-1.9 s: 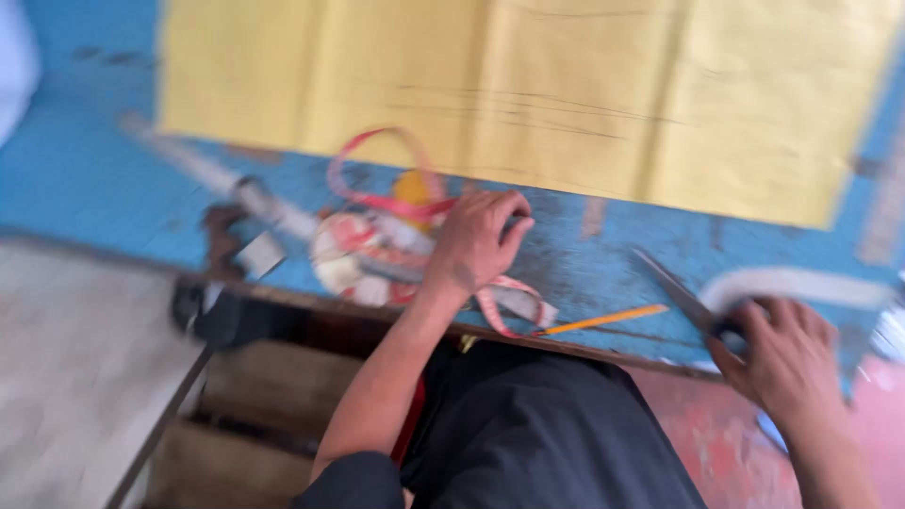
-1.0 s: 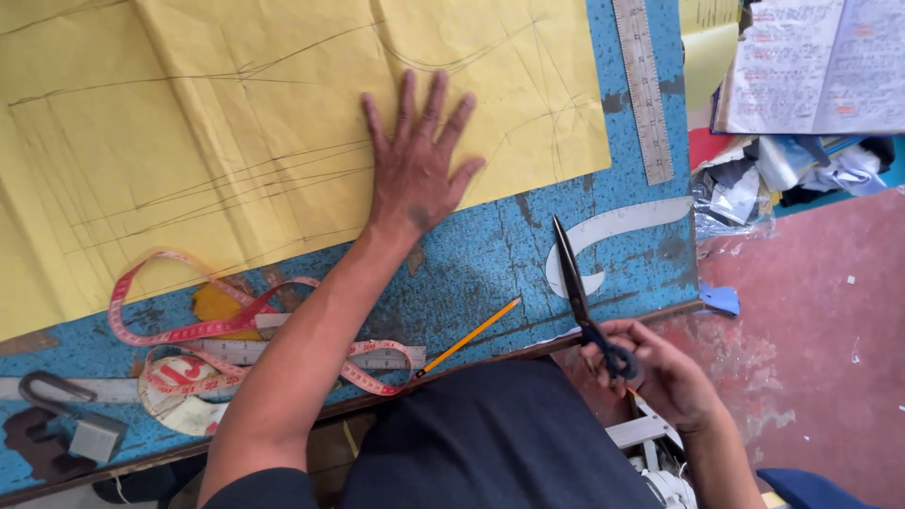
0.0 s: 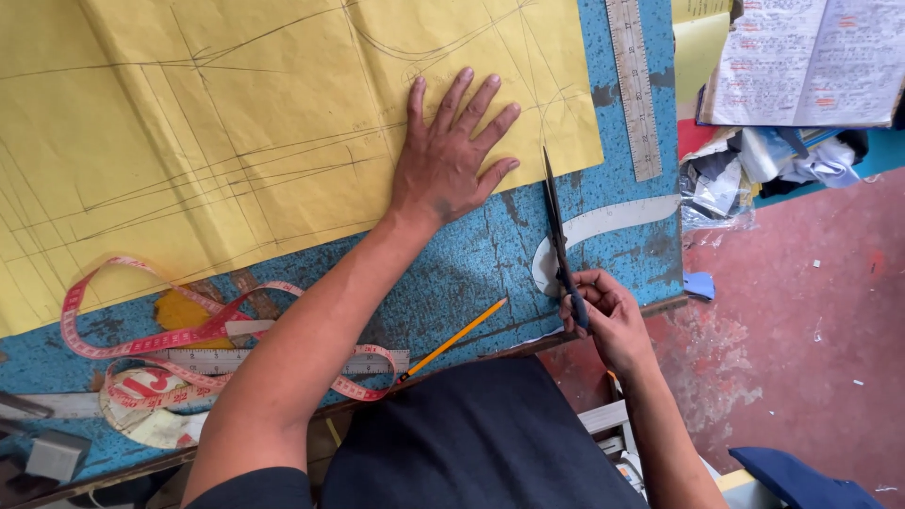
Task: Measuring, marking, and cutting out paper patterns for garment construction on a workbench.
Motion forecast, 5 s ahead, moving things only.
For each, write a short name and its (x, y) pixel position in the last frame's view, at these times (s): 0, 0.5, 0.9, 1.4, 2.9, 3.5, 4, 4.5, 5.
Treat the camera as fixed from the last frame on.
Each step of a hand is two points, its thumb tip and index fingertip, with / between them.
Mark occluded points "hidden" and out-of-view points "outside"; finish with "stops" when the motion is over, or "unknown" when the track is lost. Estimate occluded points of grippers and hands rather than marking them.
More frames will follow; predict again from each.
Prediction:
black tailor scissors: (561, 254) (559, 254) (556, 246) (544, 246) (499, 206) (487, 199) (486, 193) (505, 185) (550, 148)
large yellow pattern paper: (276, 134) (276, 134) (276, 134) (276, 134) (257, 93) (249, 82) (242, 74) (229, 64) (220, 74)
left hand: (518, 162)/(518, 105) (518, 160)/(517, 103) (518, 159)/(518, 103) (517, 157)/(519, 102) (511, 131)/(530, 91) (511, 127)/(530, 87) (512, 127)/(529, 85) (511, 124)/(524, 90) (506, 124)/(518, 92)
right hand: (573, 293)/(566, 286) (566, 294)/(563, 288) (562, 289)/(560, 280) (545, 281)/(545, 275) (478, 235)/(481, 231) (474, 213)/(476, 212) (474, 203)/(476, 204) (495, 181)/(495, 185) (535, 187)/(535, 187)

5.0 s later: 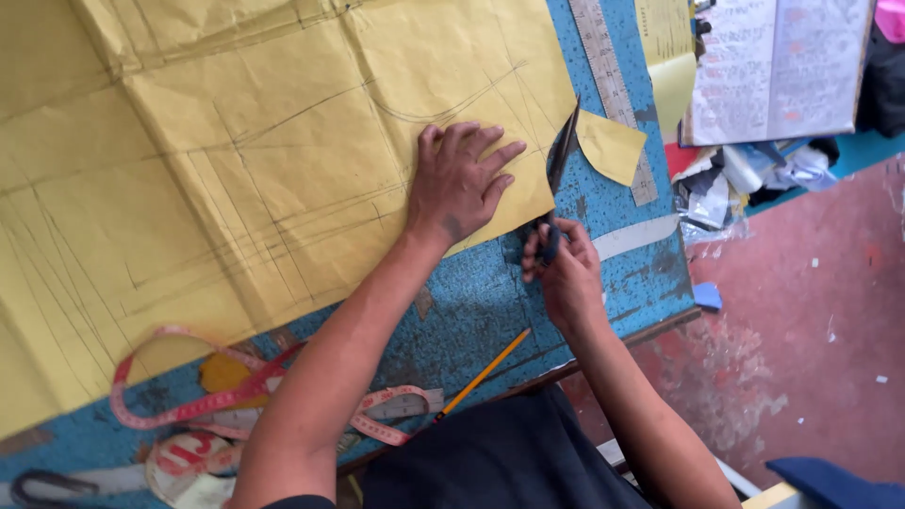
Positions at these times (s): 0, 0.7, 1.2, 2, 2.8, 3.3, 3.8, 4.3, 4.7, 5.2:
black tailor scissors: (553, 191) (598, 199) (594, 183) (581, 162) (622, 124) (611, 64) (607, 57) (608, 55) (604, 57) (587, 67)
large yellow pattern paper: (269, 163) (380, 188) stops
small yellow paper scrap: (609, 147) (606, 173) stops
left hand: (511, 175)/(519, 146) (506, 132)/(480, 83) (504, 131)/(483, 82) (504, 130)/(481, 81) (529, 170)/(507, 127) (548, 174)/(523, 136) (547, 172)/(523, 134) (546, 169)/(524, 133) stops
right hand: (544, 227)/(543, 227) (621, 231)/(616, 228) (624, 221)/(619, 216) (602, 199)/(600, 192) (679, 126)/(659, 133) (679, 36)/(649, 50) (670, 29)/(643, 39) (667, 28)/(640, 36) (669, 28)/(640, 37) (658, 36)/(626, 47)

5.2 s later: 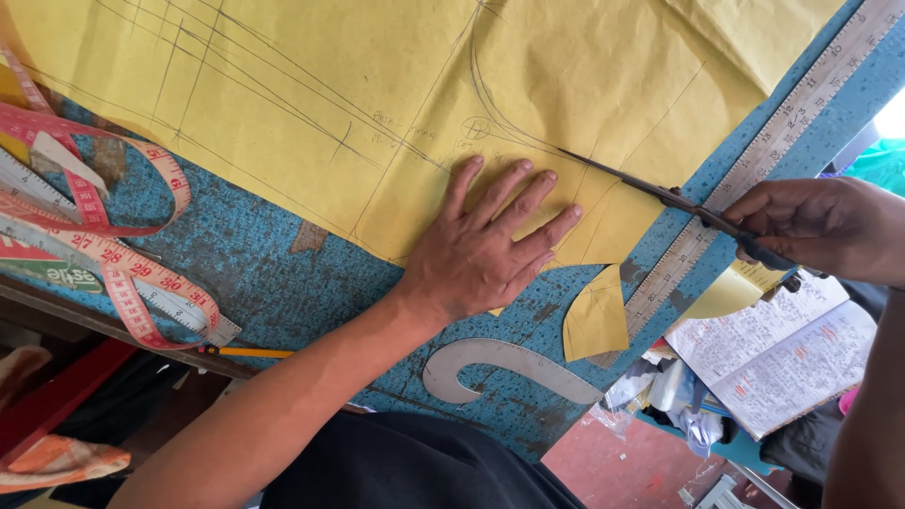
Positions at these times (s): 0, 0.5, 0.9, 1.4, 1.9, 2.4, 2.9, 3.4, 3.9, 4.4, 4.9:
black tailor scissors: (679, 204) (657, 197) (649, 198) (639, 204) (634, 215) (630, 222) (636, 225) (621, 246) (590, 272) (528, 219) (498, 210)
large yellow pattern paper: (396, 106) (396, 106) (396, 106) (396, 106) (396, 106) (396, 106) (396, 106) (396, 106) (354, 67) (303, 30) (245, 7)
left hand: (552, 251)/(578, 208) (495, 210)/(514, 149) (492, 211)/(513, 150) (494, 206)/(505, 146) (467, 163)/(476, 103) (473, 190)/(483, 116) (474, 189)/(483, 116) (474, 188)/(482, 113) (472, 186)/(482, 106) (452, 124)/(458, 75) (447, 123)/(457, 79)
right hand: (755, 250)/(723, 227) (737, 246)/(705, 220) (716, 246)/(684, 226) (697, 251)/(668, 232) (682, 261)/(656, 239) (688, 278)/(657, 251) (678, 259)/(648, 238) (640, 275)/(620, 251) (590, 280)/(590, 267) (541, 294)/(538, 270) (493, 282)/(498, 262)

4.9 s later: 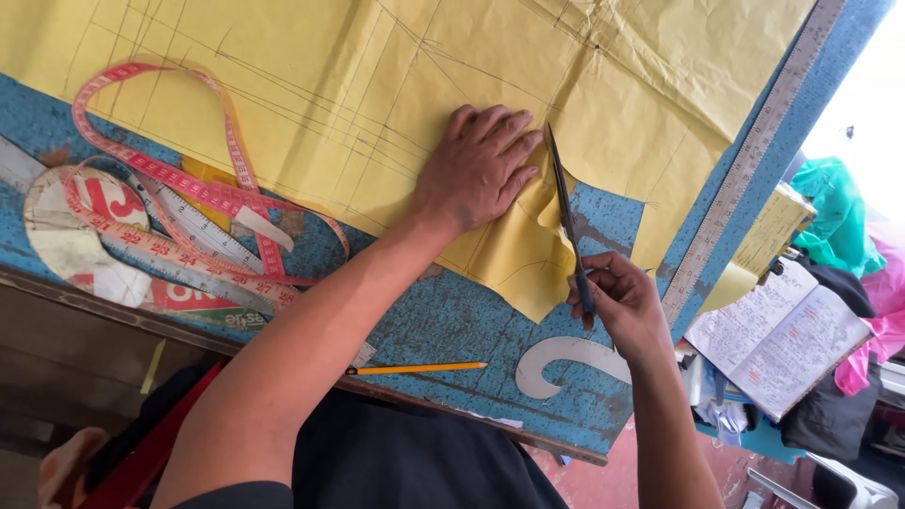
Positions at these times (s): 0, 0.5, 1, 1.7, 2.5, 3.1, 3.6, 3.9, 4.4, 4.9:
black tailor scissors: (568, 229) (552, 220) (543, 208) (631, 180) (624, 153) (597, 134) (576, 121) (578, 119) (561, 108) (531, 101)
large yellow pattern paper: (431, 110) (417, 95) (397, 85) (390, 53) (419, 58) stops
left hand: (534, 171)/(534, 141) (527, 161)/(536, 133) (525, 160)/(538, 132) (529, 173)/(537, 135) (534, 174)/(537, 130) (514, 140)/(521, 105) (432, 115)/(417, 57) (444, 129)/(416, 55) (444, 127)/(414, 54) (441, 127)/(399, 44)
right hand: (574, 282)/(571, 269) (546, 263)/(548, 256) (534, 251)/(536, 245) (672, 217)/(651, 206) (682, 176)/(656, 166) (655, 161)/(629, 154) (633, 145)/(606, 139) (637, 145)/(610, 139) (608, 133)/(588, 126) (574, 131)/(557, 122)

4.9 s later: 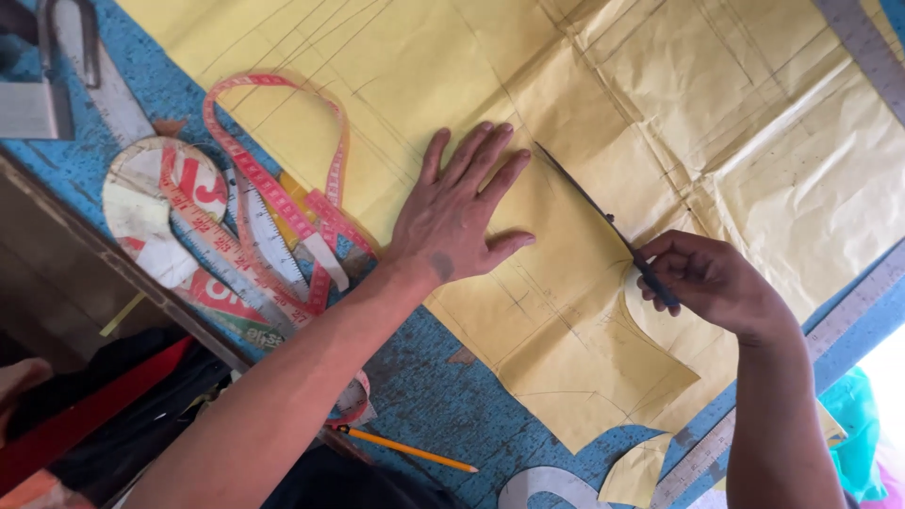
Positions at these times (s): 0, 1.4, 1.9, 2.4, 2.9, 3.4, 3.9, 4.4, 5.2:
black tailor scissors: (617, 233) (568, 201) (552, 173) (543, 152) (536, 129) (515, 94) (499, 61) (485, 31) (552, 202)
left hand: (535, 235)/(525, 148) (506, 180)/(482, 87) (502, 177)/(480, 88) (452, 78)/outside (428, 70)/outside (428, 71)/outside (427, 68)/outside (430, 70)/outside (416, 90)/(390, 2)
right hand: (650, 278)/(635, 261) (599, 256)/(590, 247) (578, 223)/(569, 209) (576, 209)/(565, 203) (563, 171)/(557, 165) (547, 142)/(536, 136) (527, 106)/(520, 104) (514, 76)/(513, 73) (518, 253)/(528, 258)

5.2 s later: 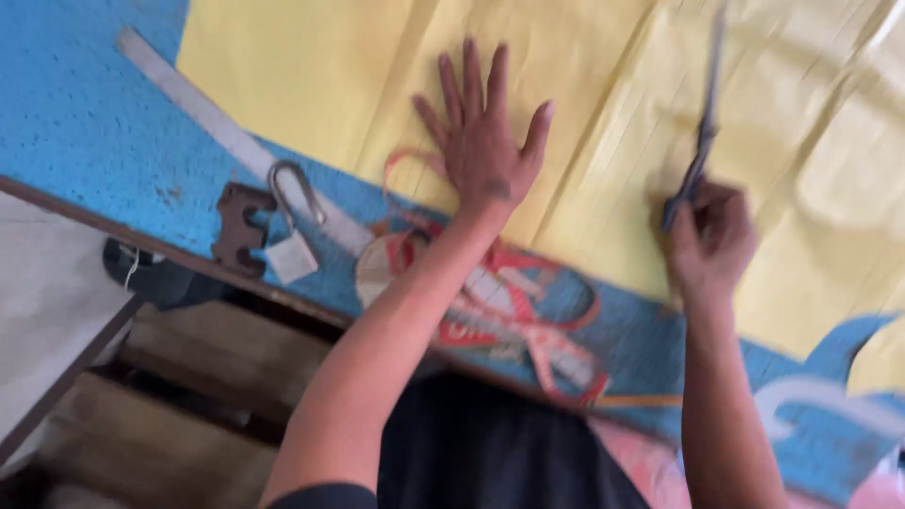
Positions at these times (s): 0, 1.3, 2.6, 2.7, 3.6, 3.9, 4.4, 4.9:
black tailor scissors: (703, 141) (739, 151) (342, 243) (345, 244) (347, 224) (355, 217) (357, 190) (362, 171)
left hand: (547, 106)/(501, 46) (489, 19)/outside (391, 75)/outside (392, 76)/outside (389, 67)/outside (390, 67)/outside (389, 61)/outside (389, 55)/outside
right hand: (684, 202)/(696, 202) (711, 219)/(733, 204) (312, 285)/(330, 282) (316, 286)/(333, 283) (315, 266)/(327, 271) (328, 253)/(336, 258) (330, 224)/(336, 228) (338, 189)/(349, 192)

